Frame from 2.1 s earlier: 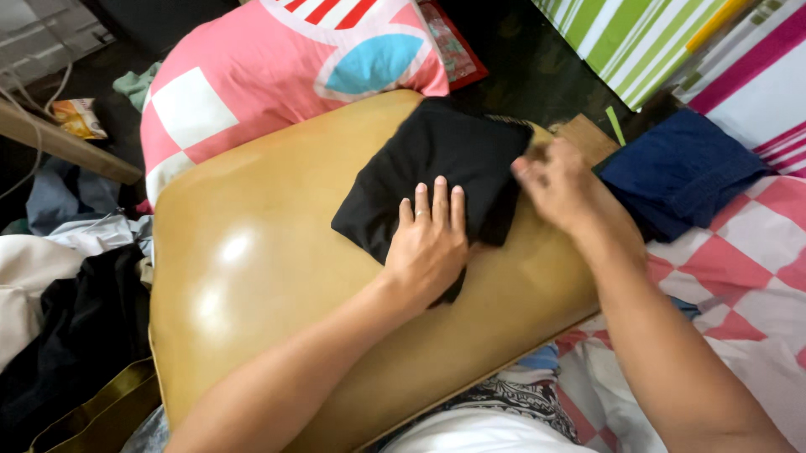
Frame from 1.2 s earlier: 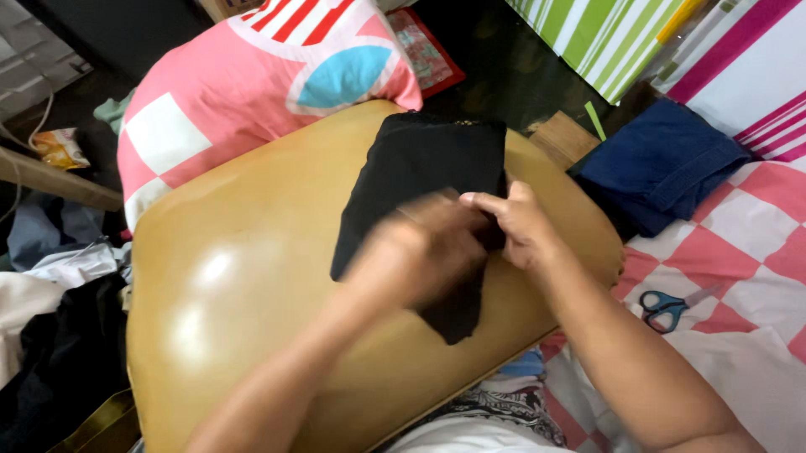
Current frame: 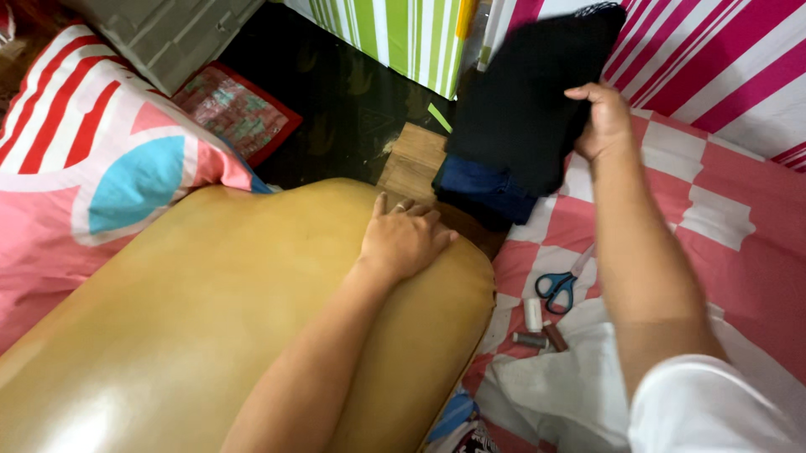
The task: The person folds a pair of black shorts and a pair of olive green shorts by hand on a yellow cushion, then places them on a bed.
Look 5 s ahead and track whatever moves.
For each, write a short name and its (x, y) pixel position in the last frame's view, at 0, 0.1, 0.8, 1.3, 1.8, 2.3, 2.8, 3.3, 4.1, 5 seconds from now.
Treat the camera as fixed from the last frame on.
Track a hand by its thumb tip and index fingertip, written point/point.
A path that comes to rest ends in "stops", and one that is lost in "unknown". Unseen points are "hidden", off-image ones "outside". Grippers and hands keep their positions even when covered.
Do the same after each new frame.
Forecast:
black shorts: (529, 98) (525, 97) (506, 143) (511, 149) stops
left hand: (453, 235)/(433, 218) (452, 233)/(433, 220) (451, 235)/(431, 217) (450, 237)/(429, 215) (450, 237)/(431, 217) (449, 240)/(430, 221) (378, 164)/(344, 140) (222, 291)/(182, 265) outside outside
right hand: (571, 93)/(560, 74) (561, 108)/(552, 95) (533, 144)/(540, 132) (474, 114)/(495, 83) (475, 139)/(502, 108) (463, 156)/(491, 124) (388, 165)/(390, 126) (202, 256)/(146, 207) outside outside

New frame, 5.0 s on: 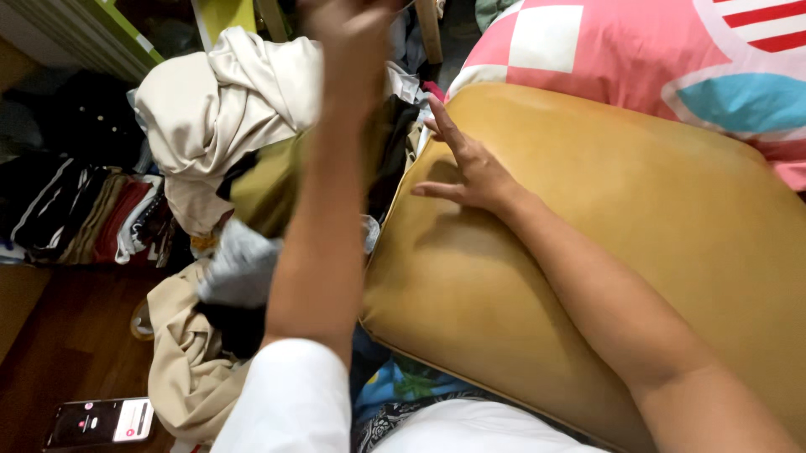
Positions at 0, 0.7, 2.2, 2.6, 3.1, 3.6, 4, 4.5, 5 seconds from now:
olive green shorts: (277, 182) (649, 121) (650, 221) (773, 142) (703, 180) (797, 102) (658, 133) (650, 132) (662, 134)
left hand: (398, 27)/(399, 24) (483, 228)/(530, 141) (588, 113)/(572, 93) (581, 199)/(604, 175) (617, 213)/(629, 177) (545, 80)/(552, 60) (523, 157)/(487, 153) (523, 139)/(520, 115) (539, 150)/(527, 126)
right hand: (417, 186)/(436, 99) (761, 91)/(746, 98) (719, 145)/(716, 146) outside (713, 144)/(723, 118) outside (740, 214)/(779, 187) (785, 225)/(794, 234) (757, 204)/outside

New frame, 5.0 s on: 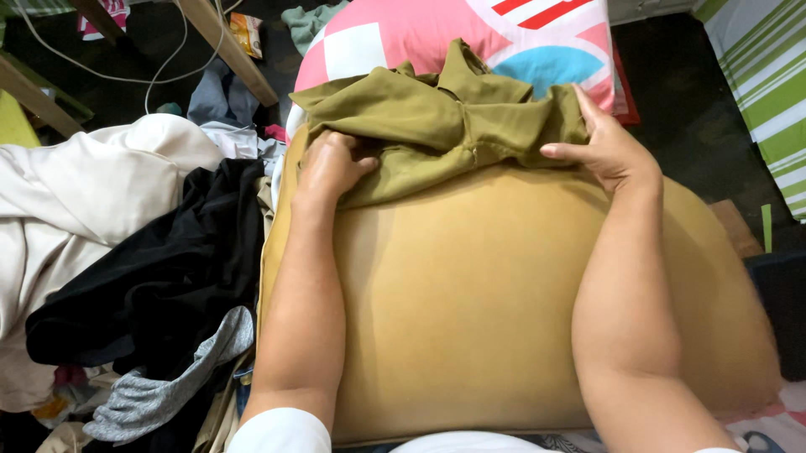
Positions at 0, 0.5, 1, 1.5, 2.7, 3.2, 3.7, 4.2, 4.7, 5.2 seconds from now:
olive green shorts: (441, 126) (458, 120) (461, 128) (461, 142) (458, 127) (466, 119) (468, 119) (466, 120) (459, 134) (472, 183)
left hand: (371, 164)/(352, 146) (296, 103)/(312, 100) (281, 119)/(278, 119) (380, 205)/(375, 194) (387, 122)/(395, 131) (374, 105)/(401, 100) (353, 103)/(400, 93) (361, 100)/(397, 92) (418, 192)/(380, 160) (393, 268)/(369, 226)
right hand: (549, 146)/(575, 83) (630, 84)/(683, 31) (659, 78)/(687, 45) (663, 83)/(683, 54) (574, 148)/(578, 90) (630, 107)/(641, 58) (643, 102)/(651, 68) (639, 111)/(652, 80) (611, 107)/(599, 82) (641, 266)/(630, 246)

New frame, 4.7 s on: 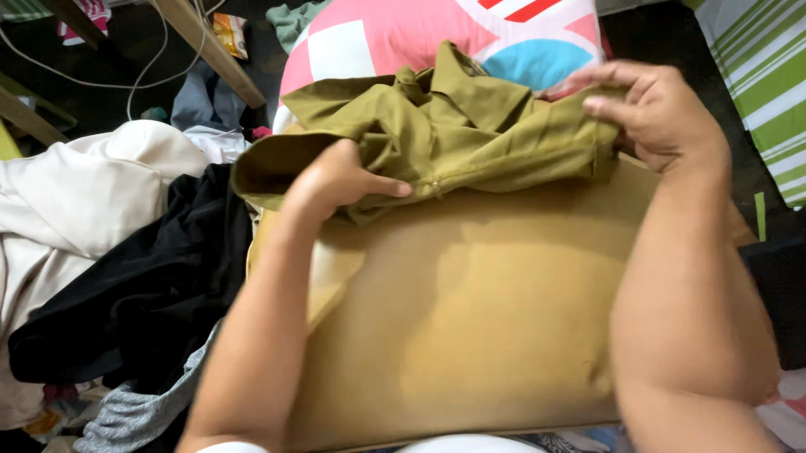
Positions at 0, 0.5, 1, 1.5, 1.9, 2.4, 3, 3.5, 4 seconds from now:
olive green shorts: (441, 132) (456, 181) (442, 182) (439, 181) (435, 176) (438, 173) (442, 173) (443, 168) (447, 166)
left hand: (403, 193)/(363, 162) (380, 271)/(354, 230) (368, 255)/(351, 241) (331, 227)/(341, 224) (300, 215)/(308, 228) (284, 221)/(313, 200) (299, 242)/(299, 233) (366, 272)/(351, 208) (391, 282)/(383, 246)
right hand: (590, 100)/(577, 75) (628, 256)/(616, 237) (489, 263)/(487, 246) (520, 240)/(524, 237) (541, 224)/(542, 220) (541, 228)/(542, 224) (538, 232)/(535, 226) (455, 249)/(451, 233) (386, 266)/(390, 258)

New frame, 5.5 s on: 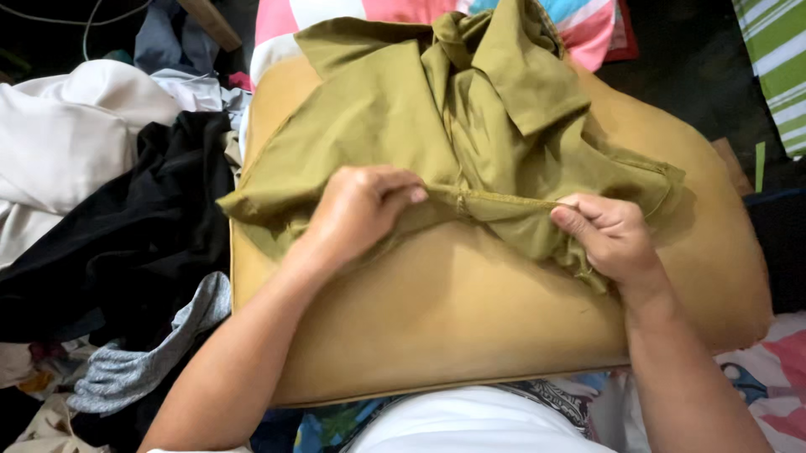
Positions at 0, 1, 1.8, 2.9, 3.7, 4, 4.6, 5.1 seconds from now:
olive green shorts: (453, 145) (470, 149) (375, 139) (415, 125) (426, 152) (430, 165) (433, 169) (431, 174)
left hand: (422, 192)/(417, 181) (421, 194)/(424, 172) (276, 72)/(337, 66) (267, 48)/outside (499, 240)/(513, 202) (433, 214)/(430, 201) (421, 179)/(404, 153) (393, 169)/(380, 156)
right hand: (557, 214)/(551, 221) (626, 92)/(627, 75) (594, 36)/(589, 55) (537, 95)/(529, 105) (458, 140)/(499, 130) (485, 112)/(492, 116) (484, 112)/(496, 122) (501, 90)/(507, 105)

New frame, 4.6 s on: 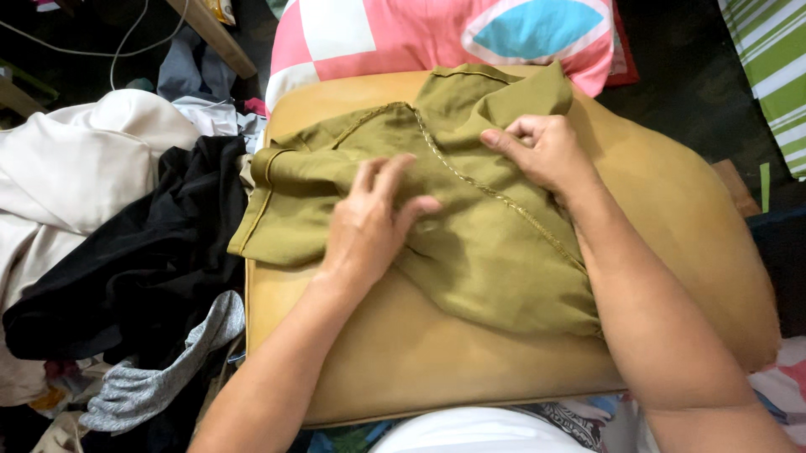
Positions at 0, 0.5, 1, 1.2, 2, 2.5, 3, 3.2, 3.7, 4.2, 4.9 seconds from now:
olive green shorts: (441, 195) (438, 199) (447, 160) (411, 130) (411, 94) (436, 110) (479, 124) (450, 120) (542, 118) (529, 141) (393, 173)
left hand: (429, 207)/(412, 181) (401, 195)/(389, 182) (464, 263)/(468, 187) (414, 201)/(412, 153) (367, 57)/(370, 11) (447, 67)/(432, 30) (366, 84)/(376, 83) (395, 36)/(401, 34) (552, 207)/(510, 139) (448, 63)/(456, 23) (478, 204)/(465, 173)
right hand: (490, 139)/(503, 148) (507, 118)/(513, 132) (512, 67)/(510, 75) (554, 160)/(533, 144) (625, 12)/(626, 19) (542, 80)/(533, 12) (615, 91)/(605, 45) (584, 86)/(574, 49) (529, 35)/(517, 7) (458, 111)/(445, 86) (471, 262)/(476, 252)

